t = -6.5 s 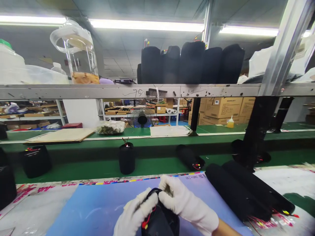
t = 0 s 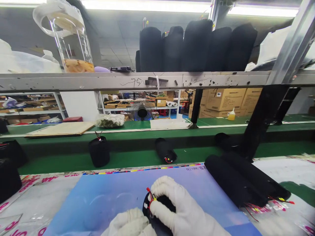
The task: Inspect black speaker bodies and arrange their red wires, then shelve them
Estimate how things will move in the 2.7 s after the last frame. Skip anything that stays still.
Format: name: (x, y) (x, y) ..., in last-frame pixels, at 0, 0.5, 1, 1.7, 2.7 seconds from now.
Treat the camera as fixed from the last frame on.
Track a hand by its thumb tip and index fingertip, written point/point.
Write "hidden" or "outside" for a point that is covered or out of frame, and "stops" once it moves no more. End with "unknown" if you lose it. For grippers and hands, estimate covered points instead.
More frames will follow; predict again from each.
black speaker body with red wires: (158, 214) (159, 212) (159, 221) (161, 220) (130, 143)
right hand: (155, 203)/(152, 203) (176, 218)/(175, 233) (168, 228)/outside (193, 211)/(179, 174) (140, 143)/(142, 137)

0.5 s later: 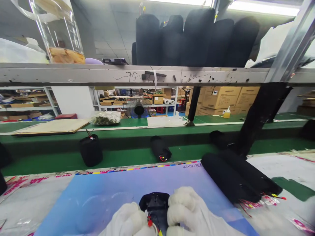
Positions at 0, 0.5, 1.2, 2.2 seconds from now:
black speaker body with red wires: (156, 213) (156, 225) (158, 224) (127, 141)
right hand: (174, 221)/outside (166, 233)/outside (191, 213)/(177, 173) (137, 141)/(139, 135)

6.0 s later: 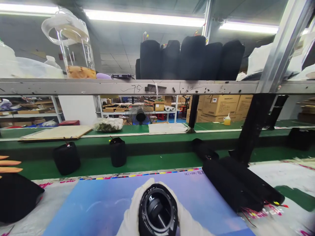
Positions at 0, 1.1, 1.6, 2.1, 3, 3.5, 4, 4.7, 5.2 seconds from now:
black speaker body with red wires: (158, 212) (154, 210) (155, 211) (156, 211) (155, 214) (158, 198) (158, 217) (152, 222) (156, 224)
left hand: (156, 212)/(150, 184) (153, 213)/(144, 182) (155, 222)/(145, 176) (149, 207)/(150, 178) (143, 195)/(142, 172) (143, 205)/(134, 171) (139, 233)/(148, 189) (145, 203)/(152, 207) (153, 200)/(154, 209)

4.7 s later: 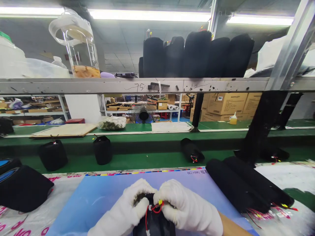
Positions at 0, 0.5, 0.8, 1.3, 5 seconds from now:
black speaker body with red wires: (154, 218) (158, 220) (158, 221) (161, 222) hidden
left hand: (148, 200)/(154, 203) (155, 196)/(156, 206) (153, 198)/(156, 205) (153, 213)/(164, 193) unknown
right hand: (163, 210)/(160, 216) (179, 207)/(165, 194) (169, 208)/(173, 210) (167, 207)/(171, 207) unknown

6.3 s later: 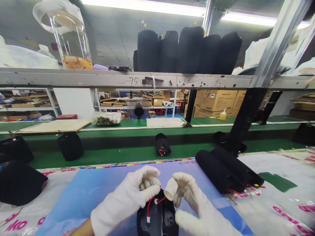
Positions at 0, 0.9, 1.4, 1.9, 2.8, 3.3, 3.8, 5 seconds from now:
black speaker body with red wires: (157, 215) (152, 200) stops
clear plastic bag: (32, 60) (32, 60) (32, 60) (32, 60) (12, 50) outside (117, 176) (129, 183)
left hand: (158, 186)/(160, 178) (139, 169)/(140, 167) (157, 181)/(142, 151) (48, 189)/(29, 188) unknown
right hand: (174, 208)/(173, 180) (184, 181)/(187, 184) (160, 165)/(166, 150) (147, 146)/(152, 138) unknown

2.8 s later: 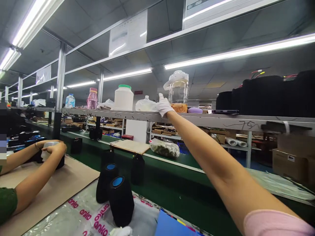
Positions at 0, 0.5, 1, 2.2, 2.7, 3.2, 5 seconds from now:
clear plastic bag: (145, 102) (142, 99) outside outside outside outside outside

